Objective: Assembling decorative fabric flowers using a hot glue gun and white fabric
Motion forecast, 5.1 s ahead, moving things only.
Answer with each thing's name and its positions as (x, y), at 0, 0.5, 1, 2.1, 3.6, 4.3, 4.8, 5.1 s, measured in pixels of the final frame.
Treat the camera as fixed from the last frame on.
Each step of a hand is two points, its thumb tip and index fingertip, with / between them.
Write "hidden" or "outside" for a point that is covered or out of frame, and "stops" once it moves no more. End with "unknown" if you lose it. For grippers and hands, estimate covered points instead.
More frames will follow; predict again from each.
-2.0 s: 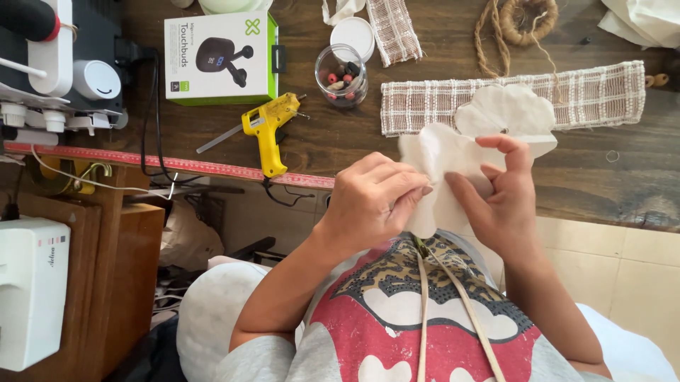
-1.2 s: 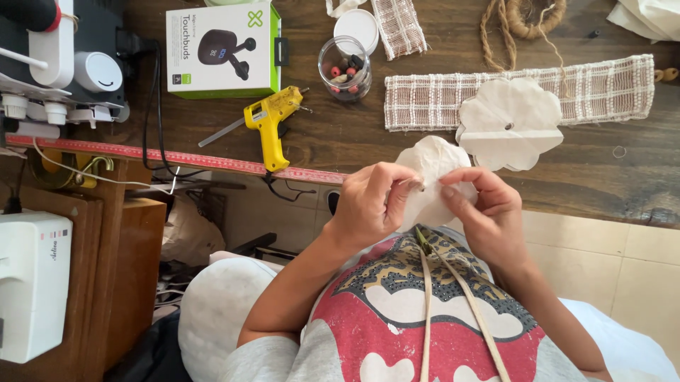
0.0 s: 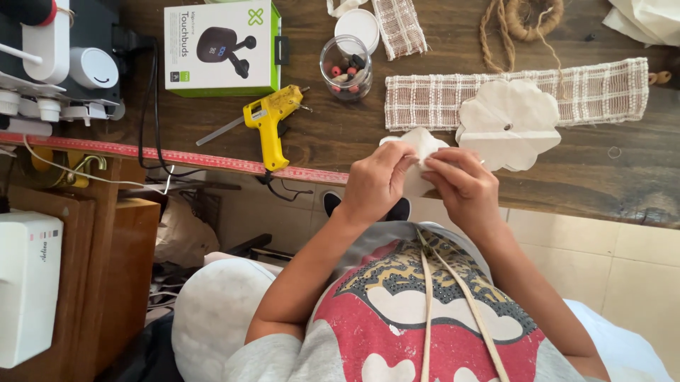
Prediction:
white fabric flower with twine stem: (419, 157) (418, 160) (418, 161) (412, 165) (415, 160) (425, 153) (457, 154) (466, 164)
left hand: (412, 156)/(413, 156) (414, 158)/(414, 157) (411, 155)/(408, 153) (411, 165)/(404, 168) (406, 163)/(410, 164) (379, 161)/(379, 146) (445, 185)/(438, 165) (455, 189)/(451, 161)
right hand: (425, 172)/(425, 161) (420, 167)/(420, 164) (411, 178)/(423, 157) (420, 173)/(424, 153) (415, 167)/(421, 164) (437, 151)/(440, 142) (444, 167)/(436, 148) (465, 179)/(446, 153)

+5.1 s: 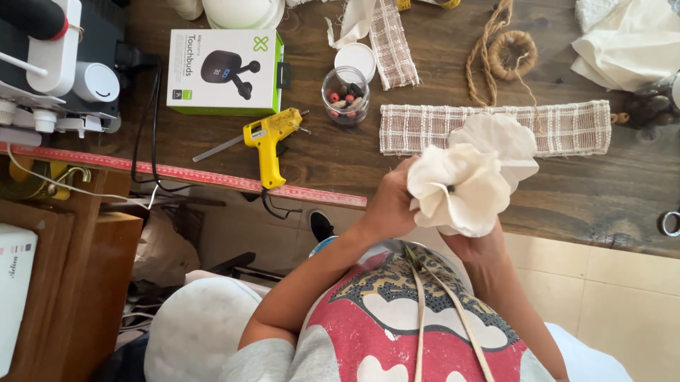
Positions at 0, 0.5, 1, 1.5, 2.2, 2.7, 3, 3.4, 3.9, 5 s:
white fabric flower with twine stem: (457, 189) (432, 191) (418, 183) (401, 160) (433, 195) (460, 213) (469, 209) (479, 205) (457, 191) (501, 225)
left hand: (448, 212)/(443, 186) (434, 216)/(430, 194) (424, 205)/(427, 171) (405, 181)/(400, 141) (425, 211)/(429, 190) (453, 223)/(463, 193) (462, 231)/(476, 197) (411, 193)/(414, 188) (448, 231)/(465, 232) (494, 249)/(503, 235)
right hand: (456, 203)/(438, 179) (498, 216)/(493, 214) (475, 250)/(481, 244) (534, 295)/(536, 284) (438, 223)/(442, 215) (442, 225)/(441, 227) (466, 243)/(463, 252) (493, 233)/(481, 235) (470, 222)/(462, 223) (506, 329)/(497, 324)

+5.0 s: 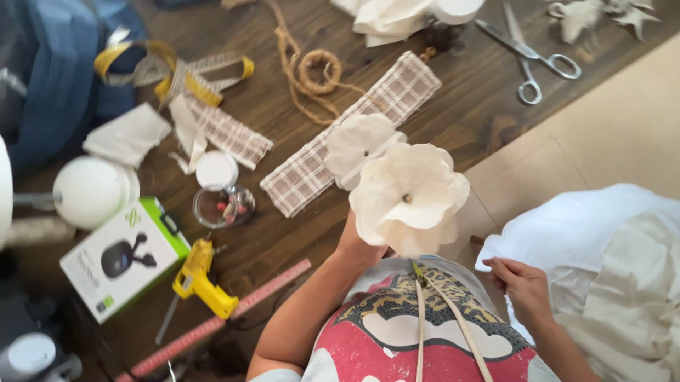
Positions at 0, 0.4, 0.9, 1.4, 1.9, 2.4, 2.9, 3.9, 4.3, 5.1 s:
white fabric flower with twine stem: (408, 198) (410, 225) (415, 224) (405, 238) (376, 245) (386, 246) (392, 259) (406, 229) (405, 234) (399, 246)
left hand: (417, 221)/(417, 204) (422, 236)/(423, 220) (419, 238)/(419, 224) (403, 243)/(400, 232) (372, 245)/(368, 237) (387, 248)/(382, 243) (396, 253)/(389, 250) (398, 254)/(391, 259) (403, 258)/(395, 259) (403, 262)/(394, 254)
right hand: (492, 260)/(484, 260) (479, 284)/(485, 282) (420, 260)/(427, 256) (426, 272)/(418, 252) (393, 263)/(398, 260) (411, 271)/(410, 254) (401, 273)/(397, 243) (413, 237)/(422, 231) (458, 236)/(442, 216) (432, 214)/(427, 212)

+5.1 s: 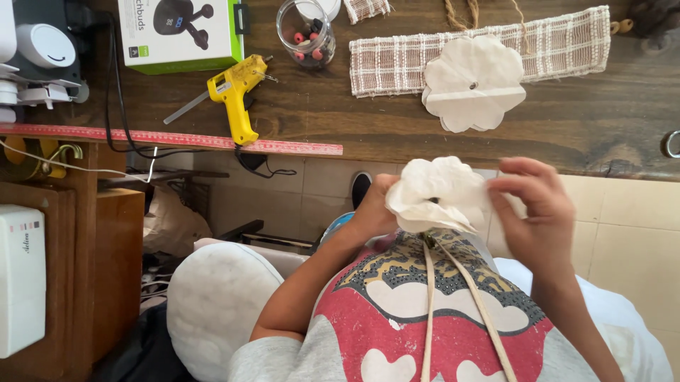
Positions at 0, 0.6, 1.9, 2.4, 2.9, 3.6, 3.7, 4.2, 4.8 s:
white fabric flower with twine stem: (438, 197) (441, 178) (434, 218) (348, 195) (210, 159) (181, 149) (183, 148) (145, 135) (166, 130)
yellow hot glue gun: (234, 89) (234, 89) (234, 89) (234, 89) (234, 89) (234, 89) (234, 89) (251, 84) (260, 156)
left hand: (430, 213)/(426, 201) (438, 204)/(426, 181) (420, 220)/(412, 218) (342, 198)/(341, 202) (201, 156)/(192, 175) (168, 148)/(155, 164) (166, 145)/(149, 164) (135, 133)/(114, 151) (152, 134)/(134, 149)
right hand: (494, 189)/(494, 184) (454, 200)/(460, 172) (441, 221)/(451, 210) (348, 205)/(339, 198) (241, 182)/(204, 159) (237, 110)/(234, 109) (273, 105)/(285, 112) (259, 118)/(282, 104) (263, 189)/(269, 179)

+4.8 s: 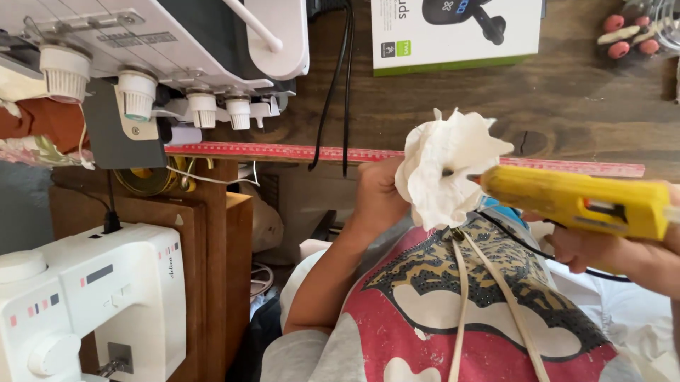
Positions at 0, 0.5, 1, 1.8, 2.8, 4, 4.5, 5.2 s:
white fabric flower with twine stem: (448, 170) (455, 175) (454, 171) (449, 163) (462, 159) (510, 160) (528, 177) (530, 201)
yellow hot glue gun: (584, 202) (555, 171) (559, 164) (568, 180) (605, 200) (559, 106) stops
left hand: (417, 172)/(401, 194) (433, 178)/(415, 201) (430, 174)/(418, 198) (449, 176)/(437, 182) (465, 198)/(440, 199) (504, 197)/(497, 178) (517, 186)/(489, 192) (503, 212)/(469, 220)
right hand: (563, 237)/(527, 215) (537, 203)/(541, 217) (539, 194)/(545, 197) (544, 206)/(543, 233) (562, 233)/(561, 255) (512, 174)/(532, 154) (507, 173)/(527, 163) (515, 220)/(535, 213)

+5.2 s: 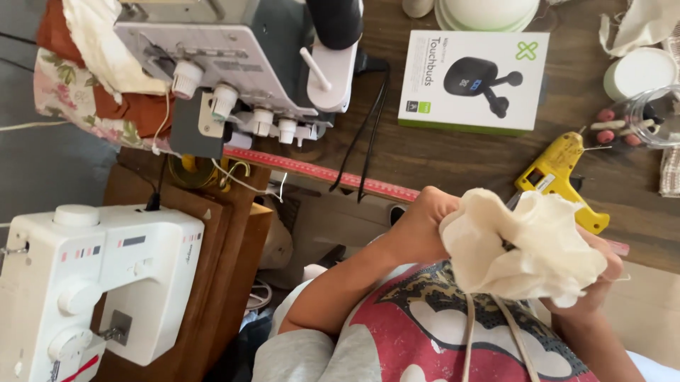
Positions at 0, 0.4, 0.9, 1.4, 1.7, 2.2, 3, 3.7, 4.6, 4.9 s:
white fabric flower with twine stem: (517, 246) (500, 259) (611, 340) outside outside (655, 335) (637, 336) (619, 340) (653, 332) (657, 317)
left hand: (490, 245)/(460, 248) (471, 248)/(467, 242) (589, 351)/(550, 334) outside/(652, 377) outside/(679, 342) (626, 325)/(605, 319) (605, 335)/(571, 323) (602, 351)/(577, 334) (602, 341)/(577, 329) (604, 317)/(592, 315)
right hand: (506, 265)/(526, 264) (498, 281)/(536, 287) (629, 348)/(662, 371) outside outside outside outside outside outside (672, 365)/(674, 364)

